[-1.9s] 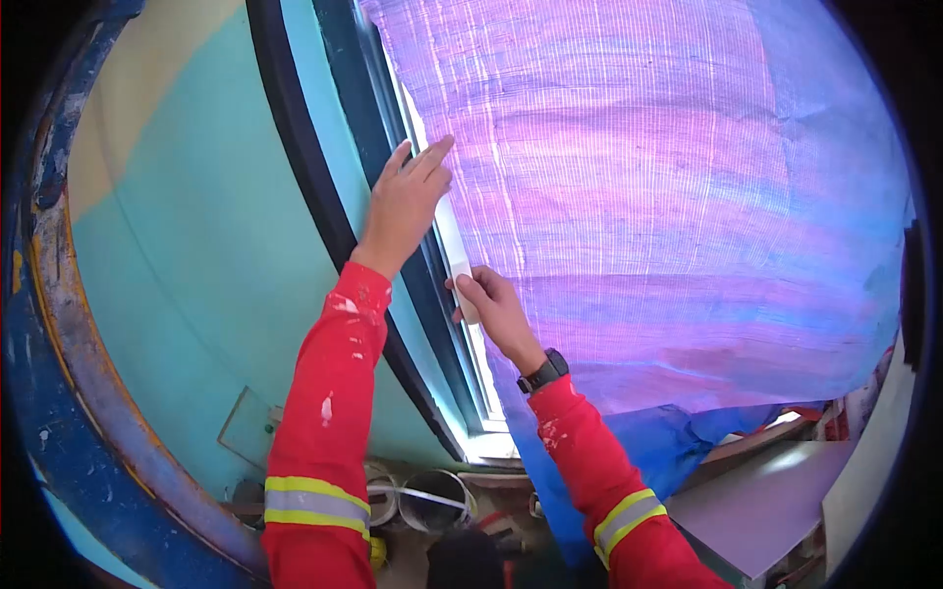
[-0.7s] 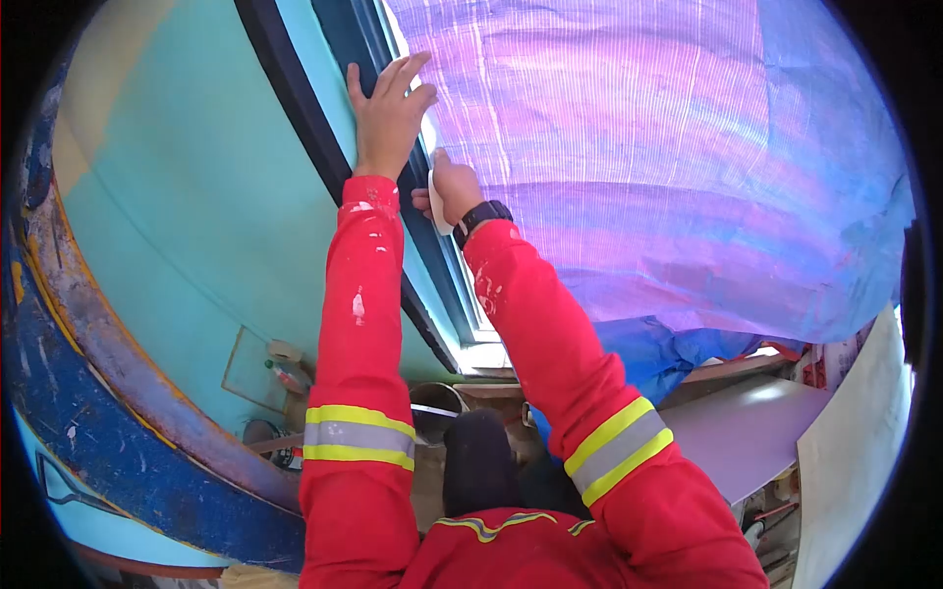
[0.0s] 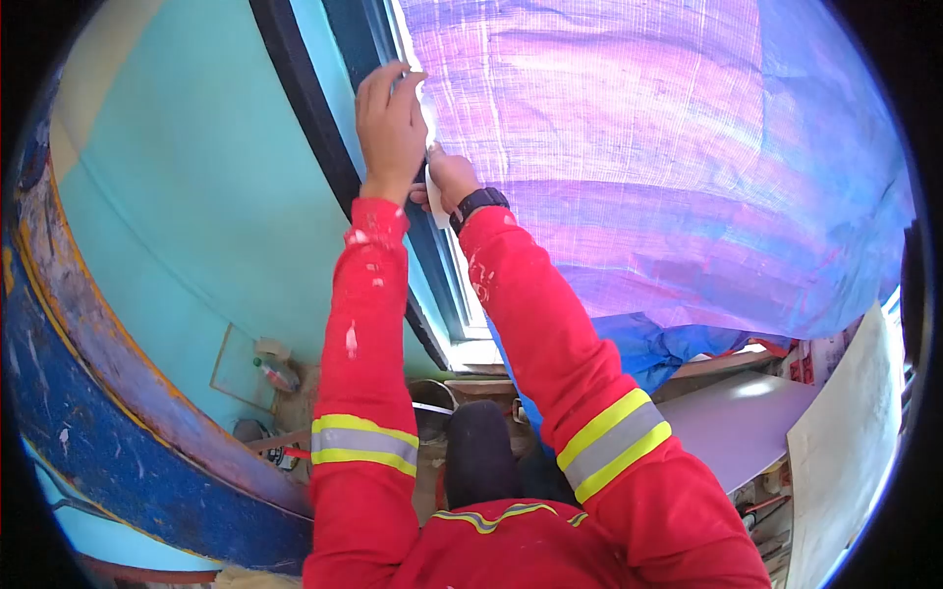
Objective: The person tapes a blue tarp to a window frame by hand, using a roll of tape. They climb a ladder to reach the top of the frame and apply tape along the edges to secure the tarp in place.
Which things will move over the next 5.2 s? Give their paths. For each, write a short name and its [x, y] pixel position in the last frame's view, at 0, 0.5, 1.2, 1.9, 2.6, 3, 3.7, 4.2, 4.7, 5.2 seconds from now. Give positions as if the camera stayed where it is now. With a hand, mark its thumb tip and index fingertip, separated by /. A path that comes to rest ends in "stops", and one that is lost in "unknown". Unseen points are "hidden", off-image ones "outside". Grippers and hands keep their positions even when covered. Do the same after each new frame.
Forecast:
roll of white masking tape: [436, 197] [443, 208] [440, 202] [435, 195] [446, 237] [454, 253] [456, 290] [466, 285] stops
left hand: [416, 95]/[426, 82] [424, 78]/[429, 65] [456, 139]/[435, 123] [484, 137]/[444, 110] [497, 137]/[447, 112] stops
right hand: [431, 145]/[423, 165] [426, 151]/[428, 167] [419, 162]/[414, 147] [462, 149]/[440, 136] [455, 229]/[445, 231] [457, 245]/[456, 252] [462, 259]/[457, 285] [464, 247]/[463, 277] [463, 247]/[460, 271] [459, 243]/[465, 263]

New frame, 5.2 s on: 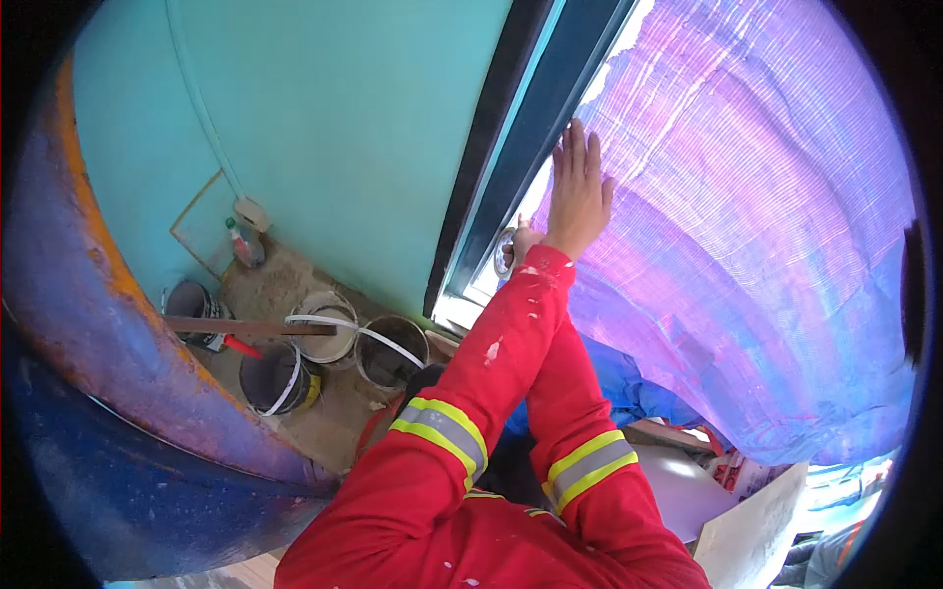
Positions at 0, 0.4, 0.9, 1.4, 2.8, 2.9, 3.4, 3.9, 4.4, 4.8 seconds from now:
roll of white masking tape: [505, 253] [508, 248] [502, 312] [496, 361] [509, 396] [508, 398] [510, 382] [520, 319] [532, 307] [529, 310]
left hand: [614, 176]/[592, 130] [585, 208]/[565, 163] [581, 211]/[569, 165] [567, 229]/[555, 190] [501, 385]/[508, 381] [503, 387]/[507, 382] [499, 348]/[496, 343] [483, 278]/[478, 271] [459, 286]/[457, 279] [466, 291]/[462, 285]
right hand: [524, 208]/[516, 230] [584, 205]/[561, 186] [565, 231]/[545, 206] [511, 336]/[497, 353] [500, 412]/[499, 395] [497, 415]/[497, 402] [507, 380]/[506, 389] [509, 312]/[517, 318] [503, 290]/[511, 294] [498, 295]/[510, 300]

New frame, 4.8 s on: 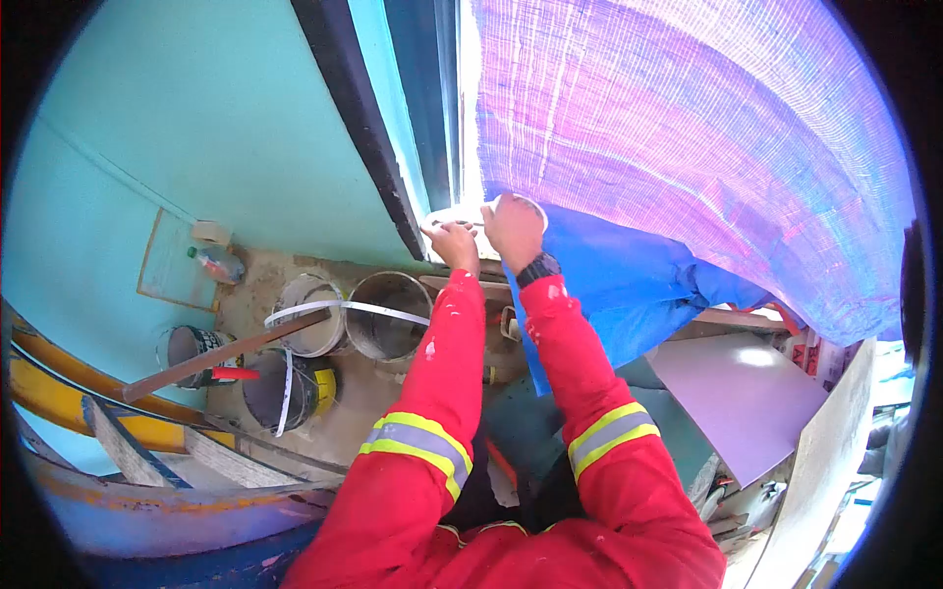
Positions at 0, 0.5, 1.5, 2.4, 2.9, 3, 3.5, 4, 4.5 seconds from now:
roll of white masking tape: [532, 215] [566, 233] [557, 214] [557, 219] stops
left hand: [448, 218]/[441, 213] [490, 192]/[469, 195] [486, 180]/[465, 193] [486, 192]/[476, 185] [490, 187]/[493, 184] [492, 185]/[493, 185] [504, 183]/[497, 185] stops
right hand: [486, 210]/[504, 212] [522, 210]/[537, 217] [512, 194]/[528, 201] [511, 193]/[525, 200] [515, 193]/[528, 200] [515, 194]/[527, 201] [514, 192]/[527, 199] [510, 200]/[524, 207] [549, 229]/[559, 225]

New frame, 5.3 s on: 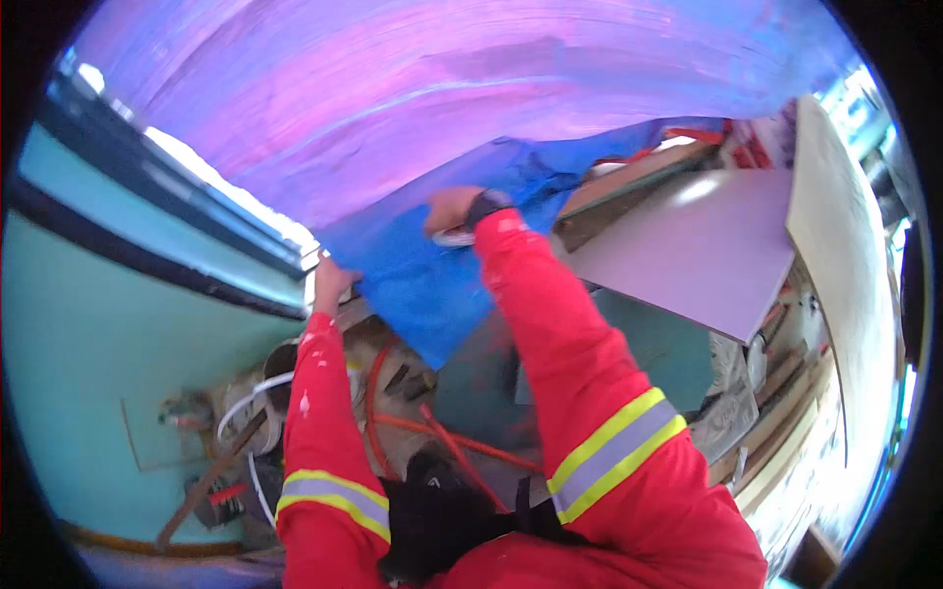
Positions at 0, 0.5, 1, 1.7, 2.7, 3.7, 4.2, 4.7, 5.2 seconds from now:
roll of white masking tape: [452, 237] [456, 220] [488, 198] [530, 172] hidden hidden hidden hidden hidden
blue-purple tarp: [442, 96] [417, 116] [448, 87] [503, 24] hidden hidden hidden hidden hidden
left hand: [361, 269]/[330, 249] [391, 270]/[382, 256] [379, 211]/[376, 198] [480, 208]/[474, 178] unknown
right hand: [429, 233]/[442, 229] [427, 214]/[446, 208] [449, 183]/[463, 177] [476, 160]/[478, 159] unknown

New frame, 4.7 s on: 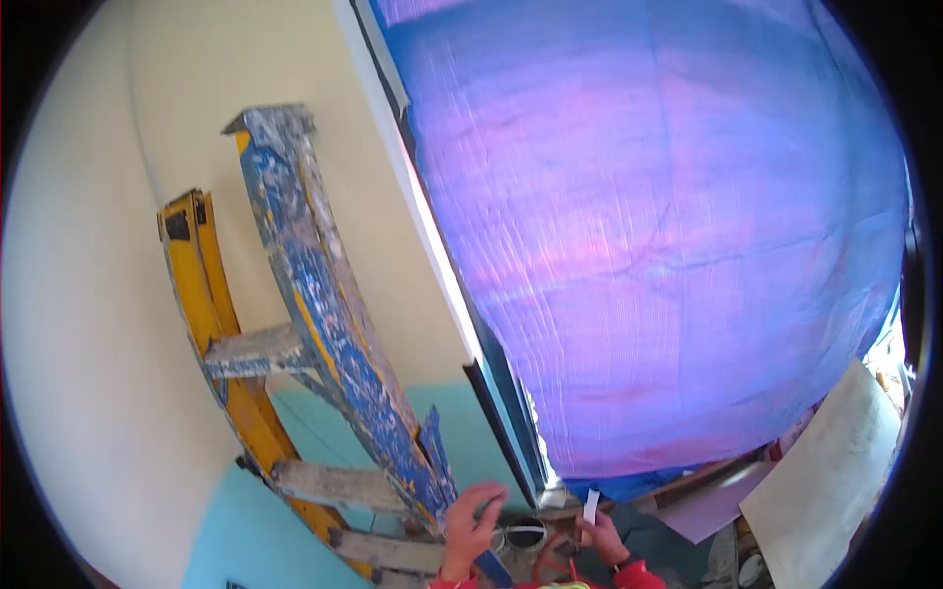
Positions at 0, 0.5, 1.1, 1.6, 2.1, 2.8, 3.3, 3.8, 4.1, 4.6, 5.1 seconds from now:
roll of white masking tape: [591, 509] [619, 526] [648, 541] [653, 561] [658, 578] [661, 581] outside hidden hidden hidden hidden

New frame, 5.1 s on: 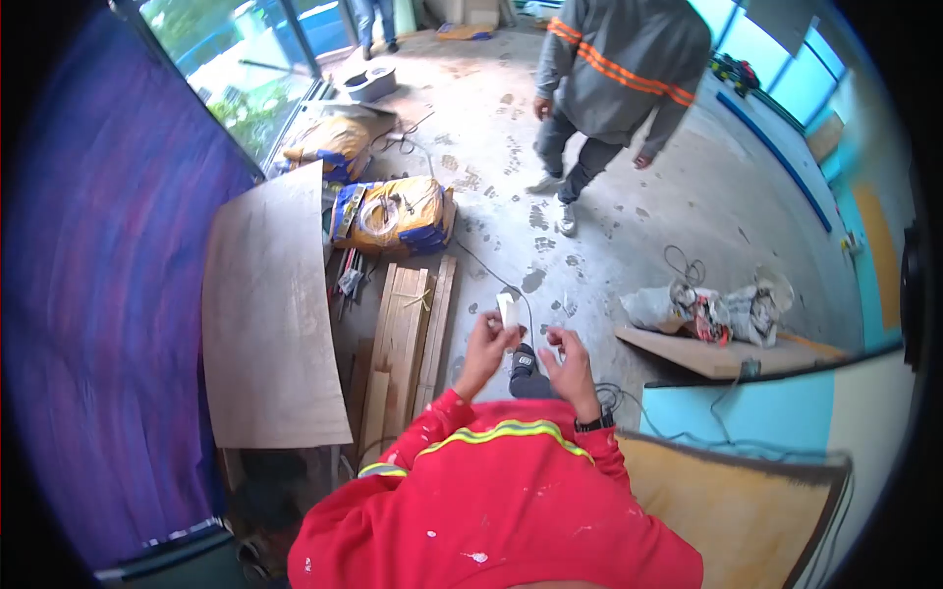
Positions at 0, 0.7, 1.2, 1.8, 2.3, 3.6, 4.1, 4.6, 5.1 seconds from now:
roll of white masking tape: [508, 314] [441, 90] [402, 47] [334, 51] [257, 66] [197, 96] [181, 88] stops
left hand: [513, 327]/[507, 318] [452, 97]/[445, 97] [410, 51]/[405, 54] [337, 51]/[331, 57] [261, 60]/[261, 63] [193, 96]/[193, 97] [174, 84]/[176, 85] stops
right hand: [543, 351]/[551, 331] [450, 84]/[450, 82] [407, 39]/[406, 39] [332, 44]/[330, 45] [256, 49]/[252, 50] [156, 80]/[153, 79] [166, 77]/[161, 79] stops

